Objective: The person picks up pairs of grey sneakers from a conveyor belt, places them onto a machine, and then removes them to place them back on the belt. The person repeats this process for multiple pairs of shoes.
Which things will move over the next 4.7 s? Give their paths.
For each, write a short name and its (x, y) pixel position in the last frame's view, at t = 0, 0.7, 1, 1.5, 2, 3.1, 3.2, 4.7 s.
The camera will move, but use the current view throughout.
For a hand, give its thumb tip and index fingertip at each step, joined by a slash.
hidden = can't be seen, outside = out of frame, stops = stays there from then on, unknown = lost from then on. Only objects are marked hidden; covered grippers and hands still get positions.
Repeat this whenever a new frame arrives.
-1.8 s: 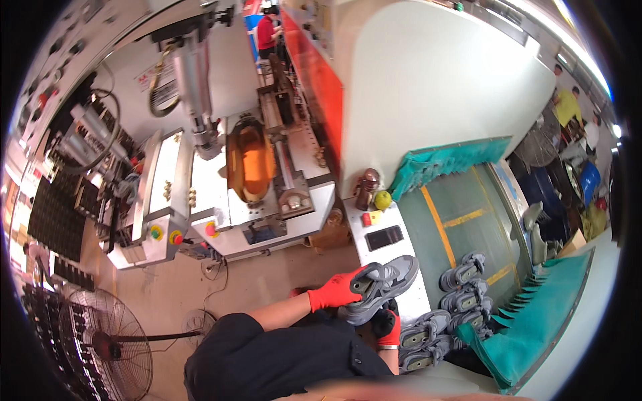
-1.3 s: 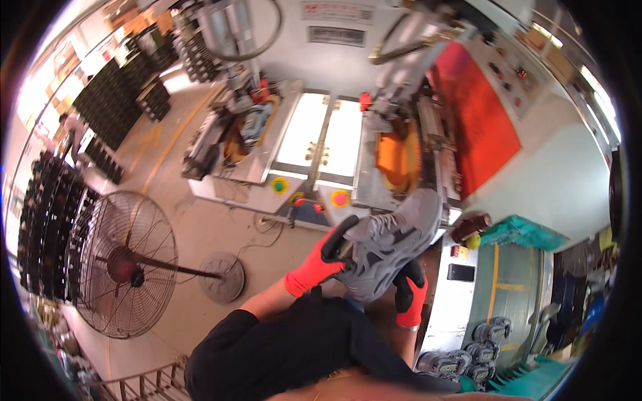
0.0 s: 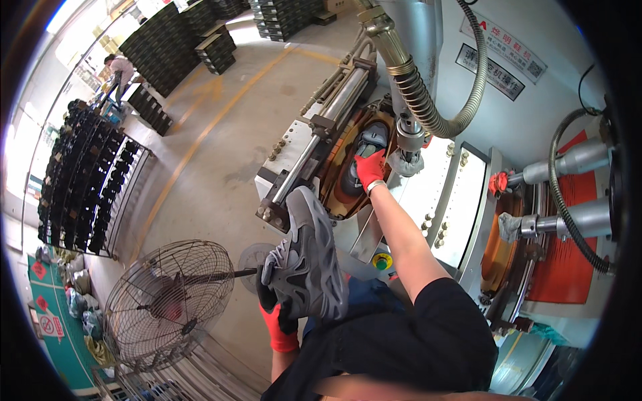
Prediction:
grey sneaker: (304, 263) (308, 224) (359, 177) (371, 155) (375, 170) hidden hidden hidden
grey sneaker: (365, 155) (379, 281) (432, 290) (457, 280) (431, 324) outside outside (487, 393)
left hand: (287, 299)/(268, 267) (273, 239)/(267, 203) (343, 163)/(344, 139) (370, 163)/(366, 138) (401, 261)/(401, 228) (476, 388)/(474, 389) (480, 387)/(476, 392) (496, 387)/(492, 383)
right hand: (359, 153)/(390, 146) (407, 292)/(407, 271) (441, 317)/(449, 292) (460, 316)/(471, 294) (424, 357)/(443, 335) outside outside (481, 400)/outside

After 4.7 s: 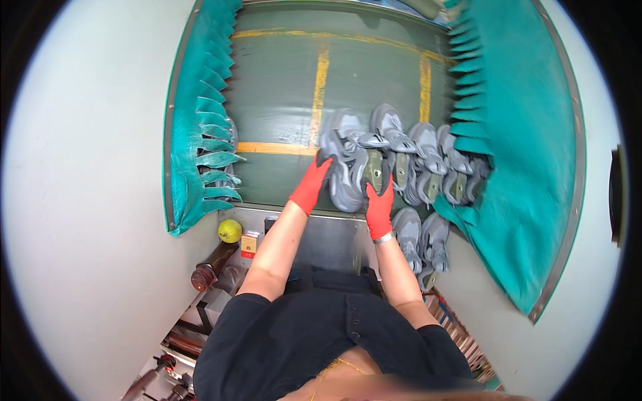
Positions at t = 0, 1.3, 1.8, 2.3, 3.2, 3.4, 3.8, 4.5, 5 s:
grey sneaker: (351, 160) (369, 155) stops
grey sneaker: (227, 155) (328, 207) (337, 244) (337, 250) (334, 250) (334, 249) (337, 264) (263, 397) outside
left hand: (331, 159)/(332, 151) (332, 228)/(310, 206) (322, 238)/(316, 220) (343, 247)/(333, 233) (333, 247)/(332, 228) (339, 268)/(328, 242) (336, 274)/(314, 248) (278, 399)/(249, 387) outside
right hand: (365, 185)/(383, 167) (333, 212)/(344, 189) (350, 238)/(352, 229) (349, 234)/(347, 223) (345, 257)/(344, 239) (344, 262)/(342, 242) (353, 263)/(352, 243) (291, 380)/(273, 370) outside

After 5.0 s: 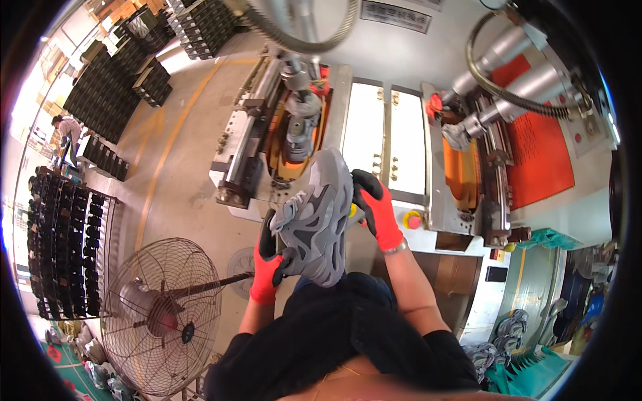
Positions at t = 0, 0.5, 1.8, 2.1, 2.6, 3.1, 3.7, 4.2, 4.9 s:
grey sneaker: (299, 137) (299, 125) (403, 222) (402, 218) (412, 226) (462, 278) (500, 335) (528, 321) (534, 294)
grey sneaker: (315, 219) (253, 225) (298, 123) (299, 123) (304, 130) (304, 130) hidden hidden hidden
left hand: (297, 253)/(274, 212) (251, 262)/(229, 238) (295, 125)/(283, 106) (304, 128)/(291, 107) (366, 218)/(355, 187) (425, 258)/(435, 242) (496, 317)/(496, 332) (525, 315)/(521, 329) (533, 280)/(531, 295)
right hand: (358, 191)/(354, 174) (291, 127)/(320, 116) (426, 260)/(423, 238) (426, 260)/(423, 238) (423, 268)/(428, 246) (451, 324)/(467, 296) (472, 381)/(492, 363) (471, 357)/(467, 373) (475, 352)/(473, 359)

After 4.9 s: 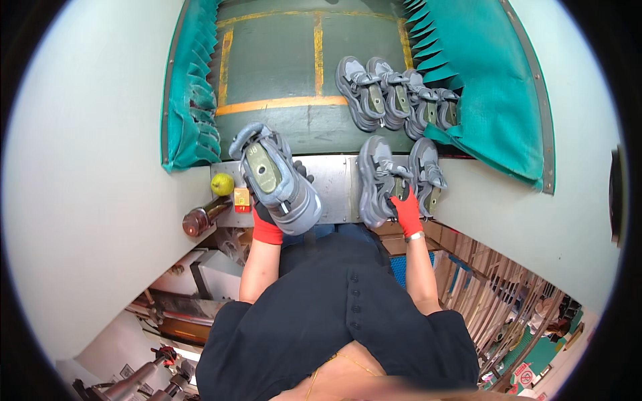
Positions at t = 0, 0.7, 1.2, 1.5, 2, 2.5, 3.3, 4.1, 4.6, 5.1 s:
grey sneaker: (276, 178) (289, 105) (296, 102) stops
grey sneaker: (380, 181) (320, 92) (322, 93) (323, 93) (323, 94) stops
grey sneaker: hidden (205, 113) (205, 113) (197, 120) (233, 120) (328, 160) (349, 183) (350, 174) (347, 183) (346, 182)
left hand: (252, 175)/(281, 161) (278, 103)/(274, 100) (239, 108)/(220, 107) (201, 140)/(173, 135) (231, 127)/(220, 129) (326, 202)/(310, 176) (337, 186)/(333, 176) (355, 206)/(355, 196) (336, 187)/(333, 175) (343, 192)/(333, 172)
right hand: (388, 195)/(401, 181) (318, 114)/(337, 96) (322, 115)/(341, 97) (323, 116)/(341, 97) (325, 116)/(343, 97) (340, 188)/(344, 166) (358, 178)/(364, 169) (360, 190)/(355, 173) (360, 185)/(356, 173) (359, 202)/(352, 184)

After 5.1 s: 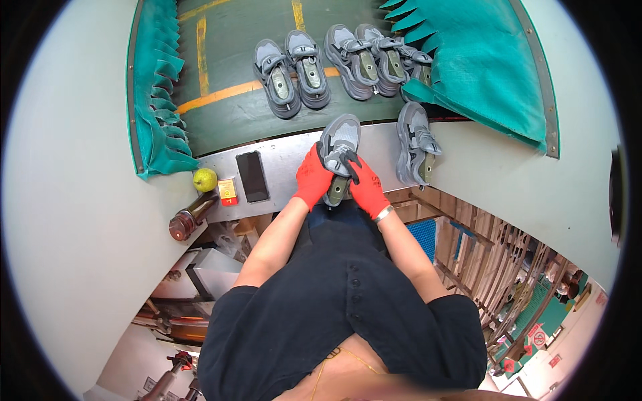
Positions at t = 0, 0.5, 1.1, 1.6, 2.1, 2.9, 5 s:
grey sneaker: hidden hidden hidden (253, 389) (253, 389) (265, 394) (291, 361)
grey sneaker: (338, 157) (342, 157) (313, 303) outside outside outside (256, 395)
left hand: (336, 167)/(323, 147) (347, 187)/(333, 160) (319, 319)/(285, 312) outside/(296, 399) outside outside (278, 350)/(262, 356)
right hand: (354, 176)/(345, 158) (361, 176)/(358, 155) (342, 279)/(320, 266) (284, 379)/(276, 377) (257, 378)/(246, 374) (263, 387)/(255, 386) (325, 354)/(312, 359)

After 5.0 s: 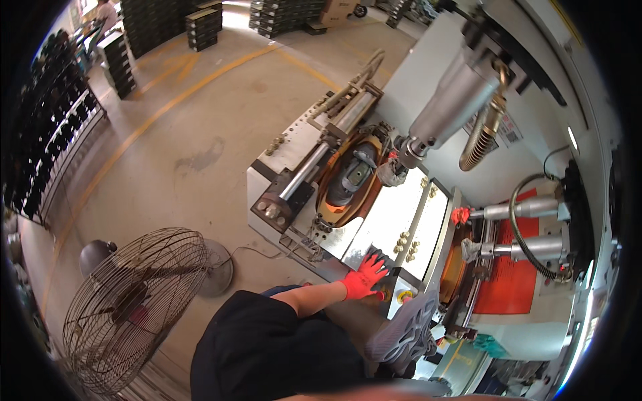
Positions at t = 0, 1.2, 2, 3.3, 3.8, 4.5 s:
grey sneaker: (434, 391) (434, 391) (434, 391) (434, 391) (434, 391) (445, 399)
grey sneaker: (404, 333) outside (447, 393) (450, 369) stops
grey sneaker: outside outside outside (444, 394) (443, 380) (443, 380)
left hand: (377, 293)/(387, 270) outside/(422, 396) (453, 389)/(441, 400) (460, 364)/(450, 369) (458, 364)/(460, 360) outside/(456, 395)
right hand: (385, 365)/(405, 361) outside outside (440, 400)/outside (435, 393)/(431, 398) outside

